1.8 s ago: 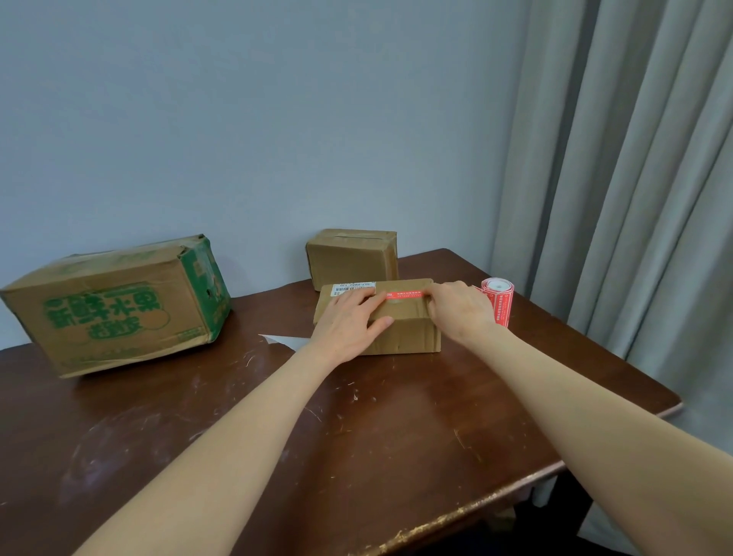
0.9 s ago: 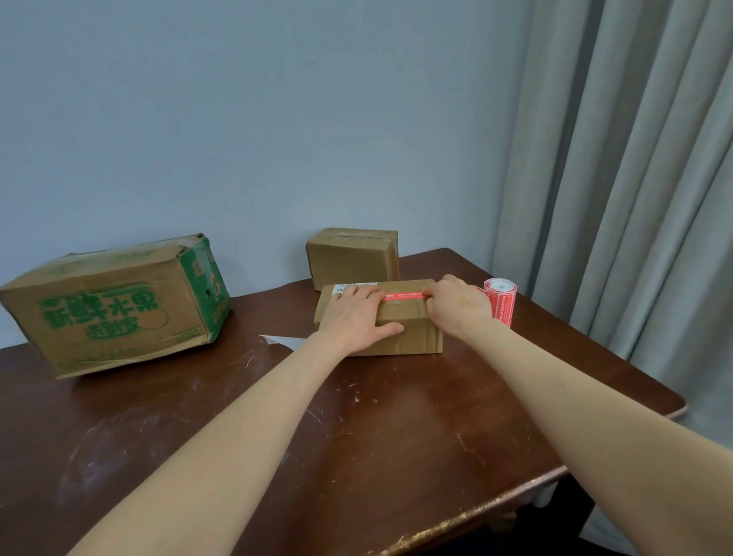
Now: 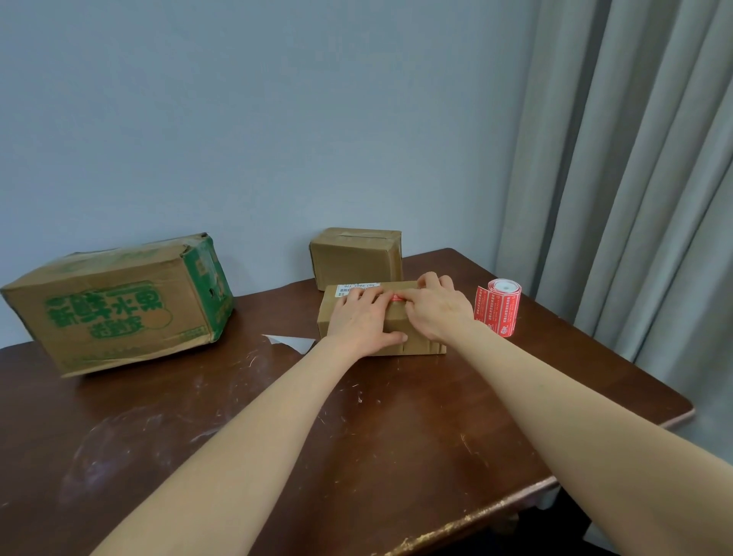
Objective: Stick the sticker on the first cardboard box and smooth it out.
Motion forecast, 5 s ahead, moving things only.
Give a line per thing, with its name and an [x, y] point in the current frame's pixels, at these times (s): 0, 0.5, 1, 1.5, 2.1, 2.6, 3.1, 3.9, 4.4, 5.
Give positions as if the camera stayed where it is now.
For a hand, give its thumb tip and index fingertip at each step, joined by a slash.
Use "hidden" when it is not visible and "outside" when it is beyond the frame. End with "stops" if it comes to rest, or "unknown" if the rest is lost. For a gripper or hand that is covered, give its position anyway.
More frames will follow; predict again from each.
left hand: [407, 329]/[392, 285] [407, 330]/[391, 282] [404, 329]/[386, 278] [400, 328]/[391, 286] [402, 328]/[390, 287] [400, 329]/[384, 284] [403, 328]/[390, 286] [398, 331]/[385, 283] stops
right hand: [407, 295]/[398, 288] [421, 292]/[429, 292] [420, 291]/[424, 284] [396, 301]/[397, 293] [416, 301]/[420, 297] [429, 296]/[437, 296] [400, 297]/[403, 292] [427, 296]/[429, 296] [426, 296]/[430, 298] [405, 298]/[413, 292]

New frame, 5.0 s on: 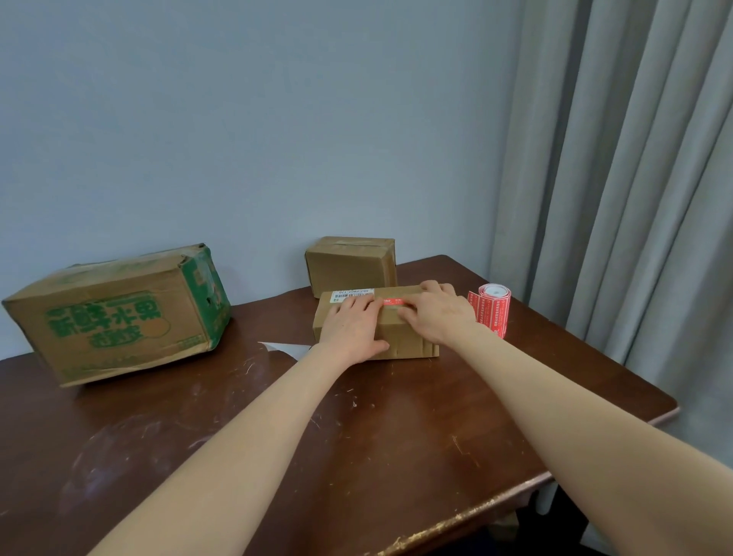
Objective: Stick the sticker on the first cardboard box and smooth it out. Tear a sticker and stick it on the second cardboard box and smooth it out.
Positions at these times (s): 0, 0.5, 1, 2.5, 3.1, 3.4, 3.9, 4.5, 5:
flat cardboard box with white label: [377, 323] [374, 323] [337, 297] [278, 300] stops
taller plain cardboard box: [352, 266] [352, 266] [352, 266] [352, 266] [382, 250] [393, 263] [382, 309] [381, 292] [395, 301]
left hand: [390, 338]/[381, 289] [336, 281]/[313, 281] [295, 259]/[293, 277] [317, 247]/[295, 242] [348, 219]/[338, 238] [353, 232]/[343, 244] [336, 278]/[330, 286] [341, 268]/[329, 275] [355, 276]/[338, 284]
right hand: [398, 304]/[406, 298] [414, 299]/[427, 307] [381, 291]/[382, 299] [378, 250]/[400, 256] [419, 234]/[419, 244] [439, 242]/[443, 243] [414, 268]/[421, 273] [423, 266]/[430, 266] [432, 274]/[436, 269]

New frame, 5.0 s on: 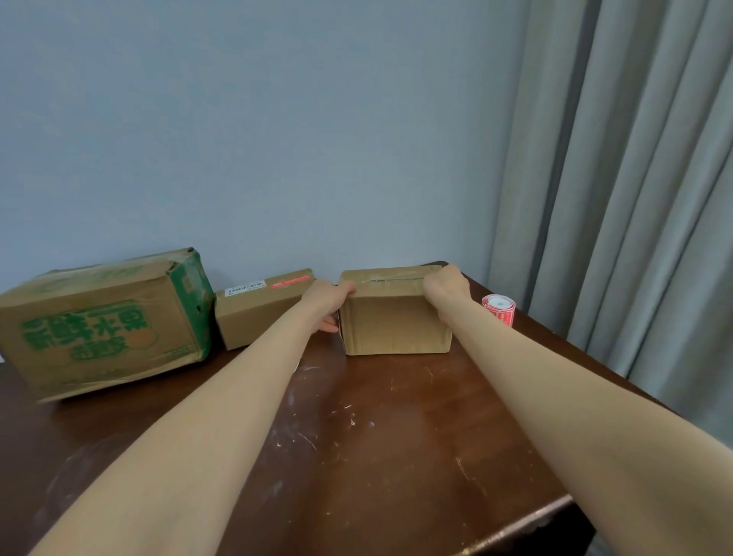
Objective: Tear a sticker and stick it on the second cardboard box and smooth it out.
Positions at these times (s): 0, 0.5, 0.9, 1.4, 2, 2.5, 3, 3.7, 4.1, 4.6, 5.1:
roll of red stickers: [498, 312] [498, 312] [498, 312] [492, 324] [502, 330] [501, 332] [504, 334] stops
left hand: [354, 285]/[336, 293] [345, 284]/[333, 272] [446, 279]/[456, 275] [462, 327]/[461, 314] [484, 315]/[485, 310] [480, 314]/[475, 297] [477, 311]/[481, 311] [474, 308]/[470, 302] [481, 308]/[478, 311] [481, 309]/[486, 318] [483, 311]/[484, 315]
right hand: [434, 284]/[438, 278] [441, 287]/[444, 267] [502, 286]/[525, 260] [478, 315]/[516, 289] [490, 306]/[495, 292] [490, 311]/[492, 288] [489, 313]/[490, 302] [493, 307]/[488, 311] stops

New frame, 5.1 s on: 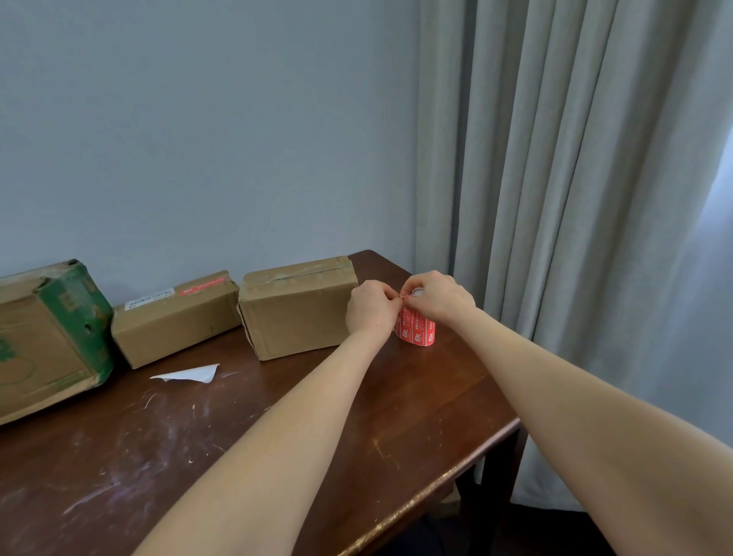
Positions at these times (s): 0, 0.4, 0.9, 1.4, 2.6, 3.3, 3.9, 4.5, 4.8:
roll of red stickers: [417, 319] [417, 319] [418, 320] [415, 321] [402, 332] stops
red sticker strip: hidden hidden [392, 308] [375, 319] [361, 284] [346, 236] [291, 255] [277, 259] [280, 254]
left hand: [396, 295]/[399, 298] [399, 293]/[397, 300] [378, 298]/[381, 302] [357, 300]/[357, 303] [351, 265]/[353, 273] [328, 240]/[333, 232] [257, 235]/[262, 242] [241, 243]/[246, 246] [241, 238]/[244, 240]
right hand: [402, 293]/[401, 292] [403, 292]/[401, 292] [406, 290]/[403, 292] [403, 292]/[403, 289] [376, 266]/[386, 283] [352, 238]/[360, 254] [315, 265]/[315, 272] [296, 263]/[304, 273] [301, 259]/[310, 266]

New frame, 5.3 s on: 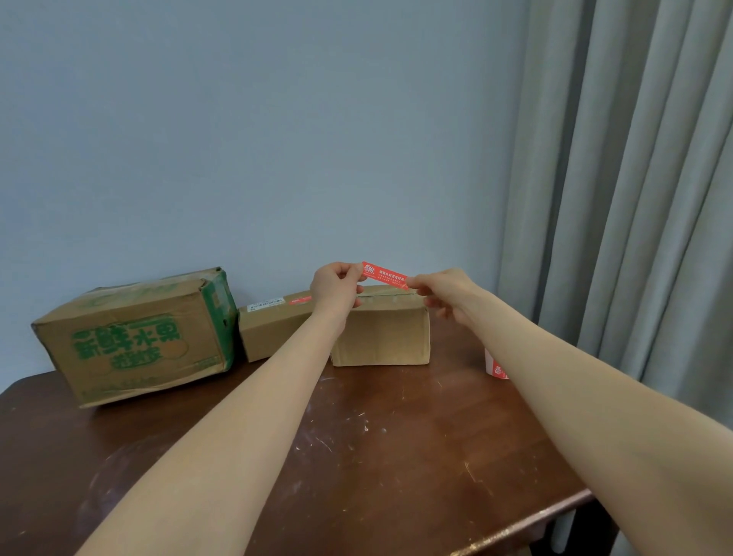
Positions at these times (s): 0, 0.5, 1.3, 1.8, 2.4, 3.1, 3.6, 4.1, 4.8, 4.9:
taller plain cardboard box: [380, 327] [380, 327] [386, 327] [394, 335] stops
red sticker strip: [385, 275] [387, 268] [400, 269] [403, 281] [391, 277] [392, 300] stops
left hand: [356, 261]/[358, 263] [356, 258]/[358, 264] [337, 299]/[340, 292] [345, 293]/[348, 288] [366, 270]/[362, 275] [369, 293]/[361, 301] [370, 297]/[359, 305] [369, 300]/[361, 308] [364, 298]/[370, 283] [377, 308]/[380, 285]
right hand: [405, 283]/[411, 288] [408, 270]/[416, 280] [417, 273]/[426, 277] [423, 278]/[422, 289] [412, 273]/[413, 283] [418, 298]/[424, 298] [424, 299]/[427, 299] [420, 299]/[424, 301] [419, 291]/[411, 282] [405, 300]/[399, 286]

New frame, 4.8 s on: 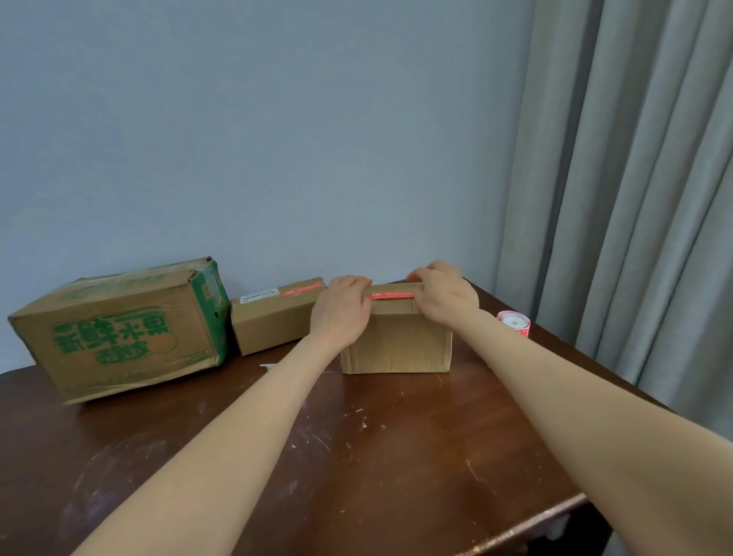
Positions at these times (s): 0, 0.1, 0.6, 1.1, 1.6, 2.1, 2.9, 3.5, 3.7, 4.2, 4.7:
taller plain cardboard box: [396, 328] [396, 328] [396, 328] [396, 328] [396, 328] [396, 328] [400, 329] [401, 327] [401, 327] [406, 323] [411, 323]
red sticker strip: [392, 296] [392, 296] [392, 296] [392, 296] [392, 296] [392, 296] [393, 299] [398, 296] [399, 297] [409, 292] [411, 292]
left hand: [362, 290]/[368, 274] [376, 301]/[378, 276] [388, 325]/[382, 287] [381, 325]/[370, 284] [388, 329]/[376, 282] [385, 326]/[383, 281] [393, 325]/[388, 285] [386, 325]/[376, 287] [388, 324]/[376, 289] [398, 317]/[407, 283] [387, 319]/[390, 284]
right hand: [419, 283]/[411, 273] [405, 292]/[398, 277] [388, 324]/[399, 295] [395, 322]/[409, 291] [387, 328]/[401, 283] [393, 325]/[402, 284] [387, 329]/[389, 291] [396, 326]/[421, 291] [401, 322]/[422, 293] [411, 317]/[413, 290] [417, 318]/[431, 297]

